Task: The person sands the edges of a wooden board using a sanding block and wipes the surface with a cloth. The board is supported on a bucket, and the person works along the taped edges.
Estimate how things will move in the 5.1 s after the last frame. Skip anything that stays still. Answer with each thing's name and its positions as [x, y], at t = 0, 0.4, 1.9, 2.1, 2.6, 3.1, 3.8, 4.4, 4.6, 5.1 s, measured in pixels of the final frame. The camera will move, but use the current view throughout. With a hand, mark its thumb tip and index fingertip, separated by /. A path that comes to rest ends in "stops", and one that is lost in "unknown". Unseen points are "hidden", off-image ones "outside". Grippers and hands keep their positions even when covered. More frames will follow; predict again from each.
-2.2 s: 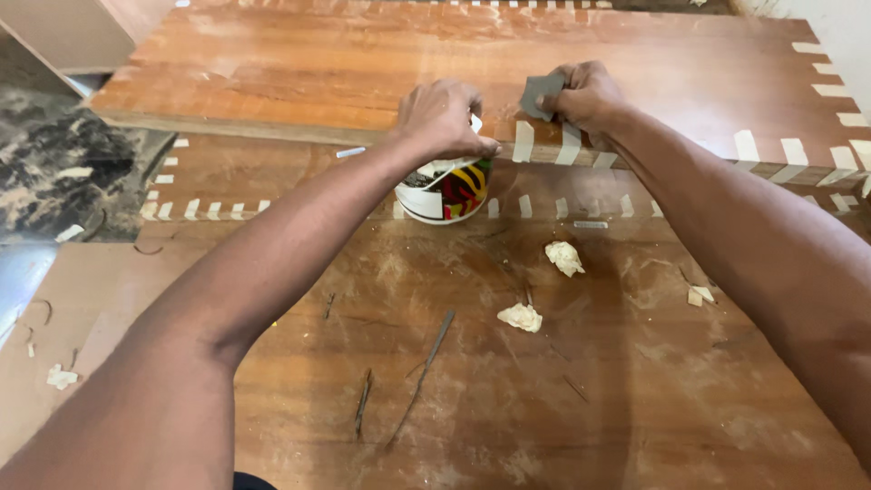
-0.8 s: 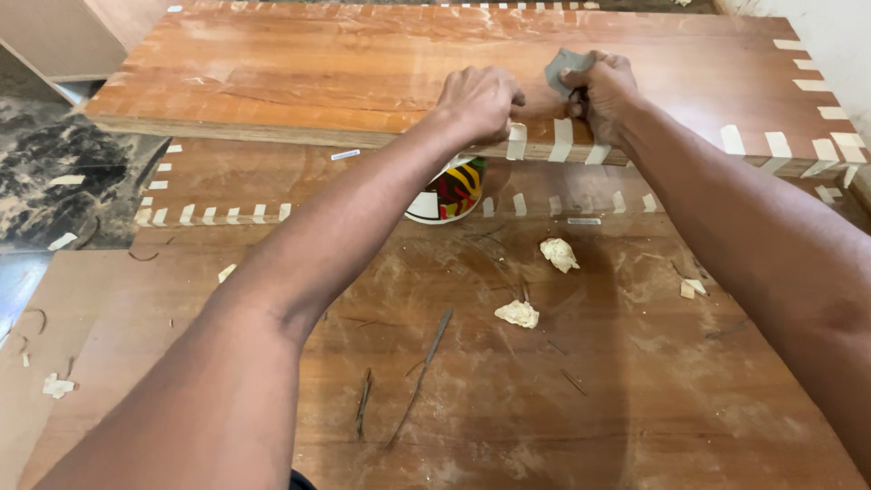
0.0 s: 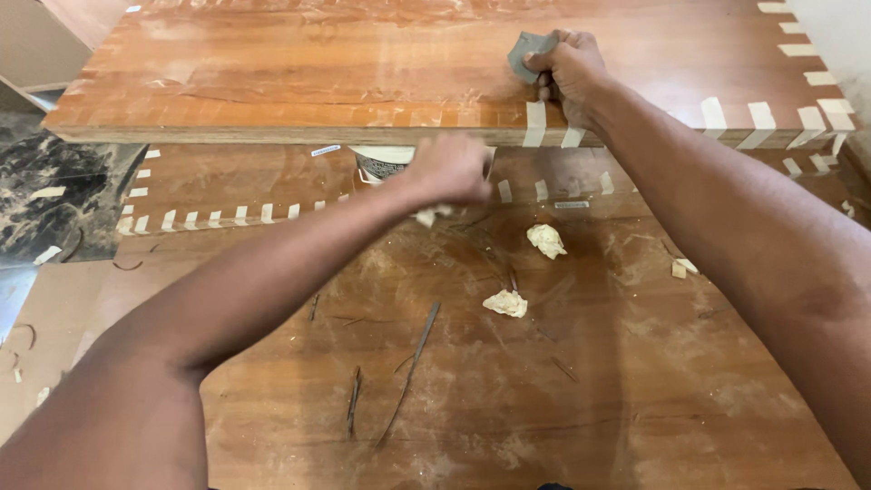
grey flat scraper: [529, 56] [529, 60] [542, 72] [538, 76] [531, 77] [542, 80] [650, 36] [682, 54] [667, 74] [635, 71]
crumpled wad of masking tape: [433, 214] [445, 241] hidden hidden hidden hidden [465, 70] [501, 116] [501, 109] [498, 231]
masking tape strip: [489, 159] [467, 165] hidden hidden hidden hidden hidden hidden hidden hidden
masking tape strip: [535, 124] [535, 124] [535, 124] [535, 124] [535, 124] [535, 124] [535, 124] [533, 121] [529, 116] [537, 157]
left hand: [473, 187]/[472, 183] [470, 211]/[473, 180] [482, 130]/[449, 122] [483, 131]/[452, 123] [487, 132]/[462, 116] [486, 138]/[454, 121] [512, 103]/[517, 97] [537, 96]/[527, 92] [539, 98]/[520, 99] [540, 208]/[531, 190]
right hand: [527, 57]/[534, 57] [525, 62]/[533, 61] [540, 83]/[542, 80] [539, 89]/[540, 85] [532, 92]/[526, 86] [541, 88]/[536, 72] [652, 35]/[654, 40] [694, 50]/[691, 54] [673, 69]/[667, 75] [639, 74]/[640, 70]

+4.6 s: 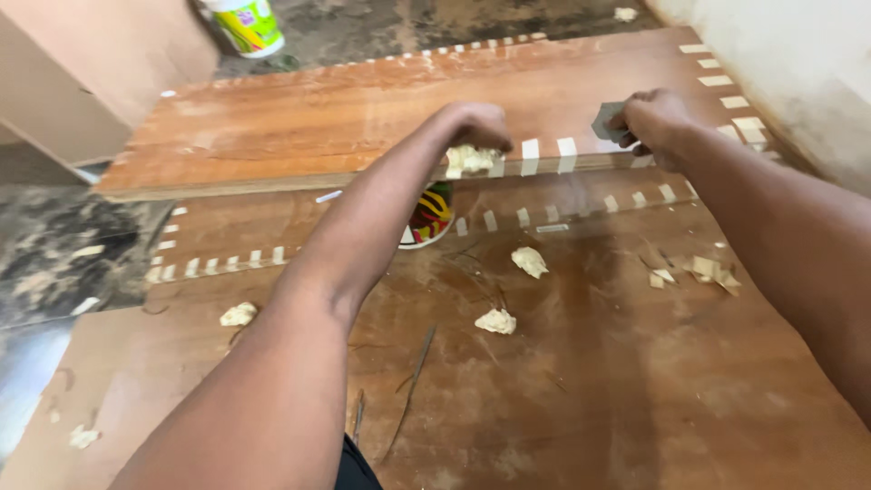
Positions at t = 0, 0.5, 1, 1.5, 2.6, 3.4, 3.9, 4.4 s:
grey flat scraper: [611, 121] [584, 120] [571, 128] [573, 127] [553, 134] [546, 134] [591, 105] [591, 116]
crumpled wad of masking tape: [471, 161] [480, 268] [503, 247] [508, 234] hidden [485, 176] [493, 182] [501, 187]
masking tape strip: [497, 165] [503, 199] [483, 201] [492, 195] hidden hidden hidden hidden
masking tape strip: [529, 157] [529, 157] [529, 157] [529, 157] [529, 157] [529, 157] [529, 157] [534, 178]
left hand: [503, 149]/[488, 151] [515, 245]/[507, 229] [497, 207]/[510, 214] [508, 196]/[506, 192] [512, 119]/[519, 128] [504, 150]/[509, 144] [542, 152]/[552, 155] [535, 160]/[520, 170]
right hand: [615, 117]/[611, 122] [588, 123]/[589, 119] [571, 129]/[572, 128] [574, 127]/[574, 125] [556, 142]/[555, 132] [553, 147]/[552, 141] [588, 107]/[599, 102] [592, 116]/[600, 116]

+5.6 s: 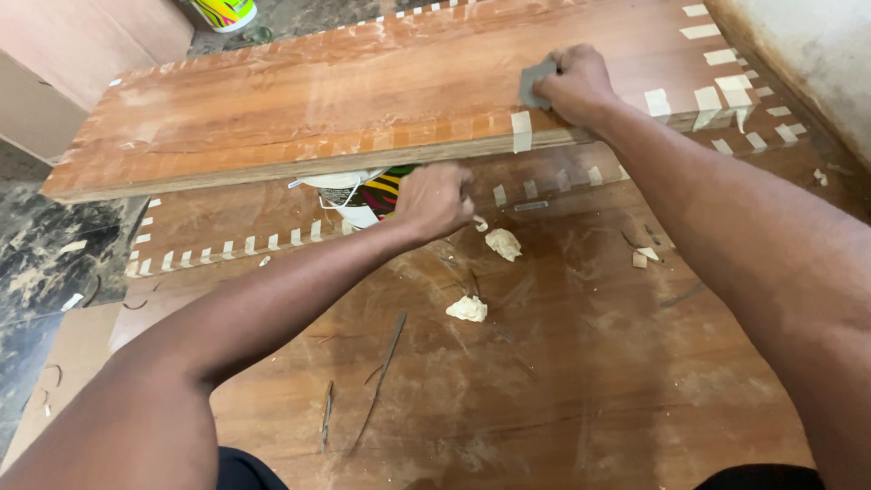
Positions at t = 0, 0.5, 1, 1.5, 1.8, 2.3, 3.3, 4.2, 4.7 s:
grey flat scraper: [538, 83] [538, 84] [529, 90] [518, 90] [530, 88] [562, 62] [562, 73] [607, 58] [661, 66]
crumpled wad of masking tape: hidden [446, 187] [449, 169] [453, 152] [448, 154] hidden hidden [471, 249] [508, 209]
masking tape strip: [478, 222] [497, 166] [489, 150] [465, 150] [476, 143] [484, 147] hidden hidden hidden
masking tape strip: [521, 131] [521, 131] [521, 131] [521, 131] [521, 131] [521, 131] [522, 166] [525, 225] [530, 206]
left hand: [461, 200]/[458, 202] [486, 133]/[487, 126] [485, 106]/[477, 106] [474, 119]/[478, 110] [476, 112]/[482, 109] [508, 111]/[514, 112] [522, 212]/[512, 208] [509, 213]/[499, 214] [533, 185]/[525, 174]
right hand: [542, 86]/[541, 85] [538, 89]/[536, 81] [532, 99]/[532, 88] [521, 104]/[521, 97] [530, 93]/[532, 85] [558, 63]/[565, 59] [561, 74]/[564, 73] [610, 53]/[610, 59] [670, 66]/[667, 65]

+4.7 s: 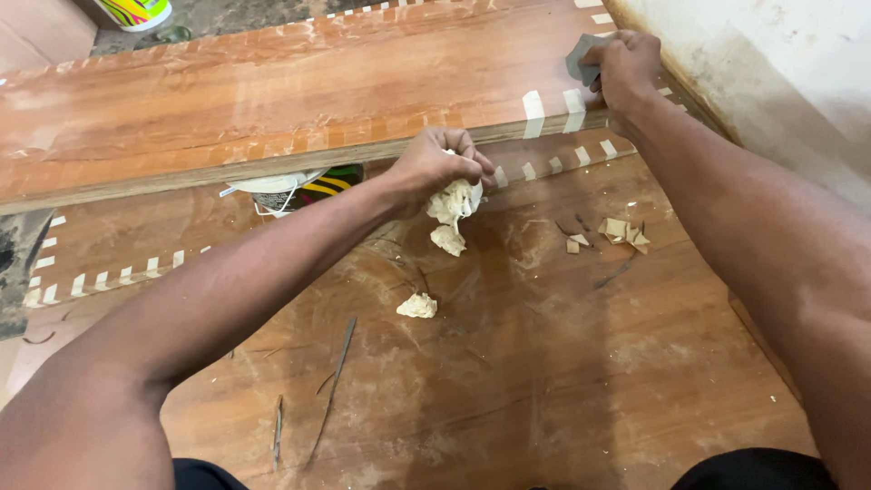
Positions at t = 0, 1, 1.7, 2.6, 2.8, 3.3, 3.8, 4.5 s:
grey flat scraper: [585, 59] [569, 71] [568, 65] [567, 67] [567, 68] [566, 69] [569, 71] [557, 68]
crumpled wad of masking tape: [453, 200] [460, 170] [465, 159] [463, 161] [448, 181] [467, 167] [464, 189] [491, 147]
masking tape strip: [533, 113] [488, 165] [491, 149] [489, 152] [464, 153] [466, 152] [468, 150] hidden
left hand: [476, 176]/[468, 164] [432, 123]/[458, 130] [447, 116]/[458, 119] [450, 124]/[456, 126] [437, 151]/[452, 143] [455, 144]/[456, 138] [456, 159]/[465, 162] [508, 118]/[495, 115]
right hand: [593, 59]/[590, 58] [572, 66]/[573, 68] [576, 63]/[570, 64] [575, 66]/[571, 66] [572, 68]/[570, 65] [571, 67]/[569, 70] [573, 69]/[573, 69] [557, 73]/[560, 67]

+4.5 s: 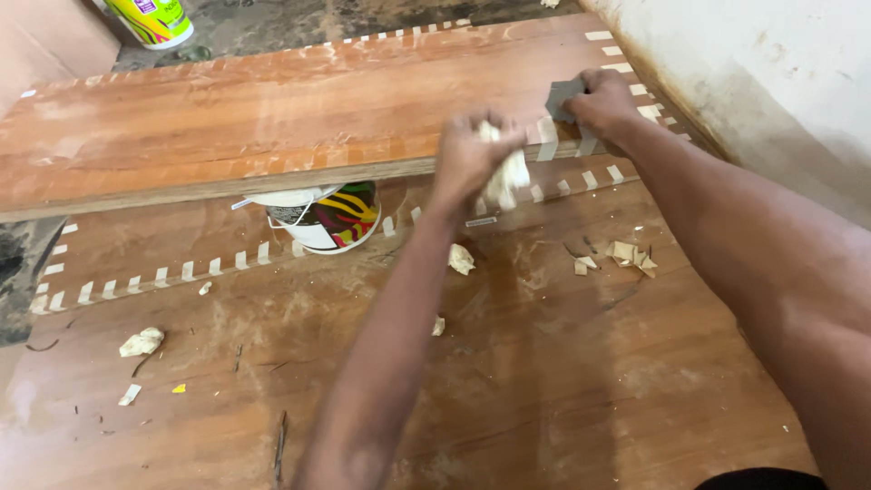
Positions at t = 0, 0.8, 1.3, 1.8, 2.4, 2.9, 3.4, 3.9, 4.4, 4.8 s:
grey flat scraper: [565, 99] [553, 103] [571, 83] [593, 80] [602, 81] [636, 97] [609, 86] [596, 89] stops
crumpled wad of masking tape: [505, 169] [480, 169] [466, 169] [490, 156] [518, 141] [570, 208] [552, 212] [537, 215] [539, 203] [548, 195]
masking tape strip: [547, 137] [547, 137] [547, 137] [547, 137] [548, 148] [563, 135] [563, 149] [562, 162] [562, 173] [563, 163]
left hand: [522, 143]/[510, 139] [486, 155]/[496, 143] [484, 140]/[497, 135] [538, 100]/[538, 108] [554, 122]/[550, 121] [624, 192]/[601, 170] [565, 151]/[562, 155] [554, 214]/[532, 214] [541, 169]/[535, 162] [543, 167]/[538, 152]
right hand: [565, 104]/[567, 98] [555, 113]/[558, 108] [571, 86]/[570, 83] [589, 81]/[594, 78] [609, 82]/[606, 82] [641, 100]/[635, 98] [608, 93]/[613, 92] [599, 93]/[605, 87] [598, 94]/[598, 93] [598, 96]/[601, 95]

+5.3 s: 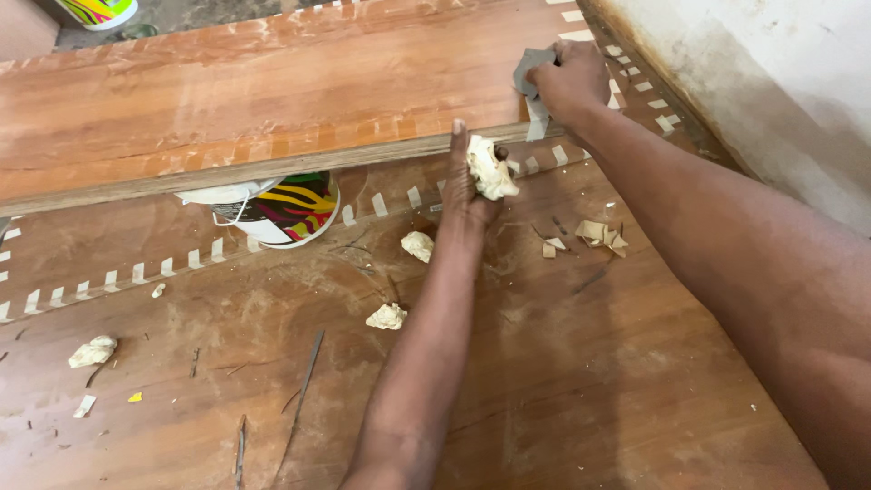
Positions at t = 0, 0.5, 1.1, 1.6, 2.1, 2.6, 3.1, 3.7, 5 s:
grey flat scraper: [533, 72] [536, 74] [535, 78] [540, 81] [535, 80] [538, 79] [540, 72] [541, 76] [581, 53]
crumpled wad of masking tape: [490, 169] [502, 164] [505, 161] [504, 165] [491, 187] [497, 192] [490, 212] [410, 129] hidden
masking tape strip: [503, 146] [505, 140] [505, 138] [505, 142] [499, 147] [493, 153] [499, 183] hidden hidden
left hand: [463, 126]/[477, 134] [493, 116]/[495, 121] [494, 117]/[494, 122] [495, 115]/[497, 122] [485, 150]/[490, 153] [487, 156]/[496, 152] [491, 170]/[491, 173] [478, 150]/[458, 136] [509, 76]/[505, 94]
right hand: [534, 72]/[541, 75] [536, 77]/[544, 82] [536, 78]/[540, 80] [538, 82]/[540, 85] [537, 80]/[540, 82] [538, 78]/[540, 80] [545, 78]/[546, 80] [541, 88]/[546, 76] [578, 55]/[584, 49]

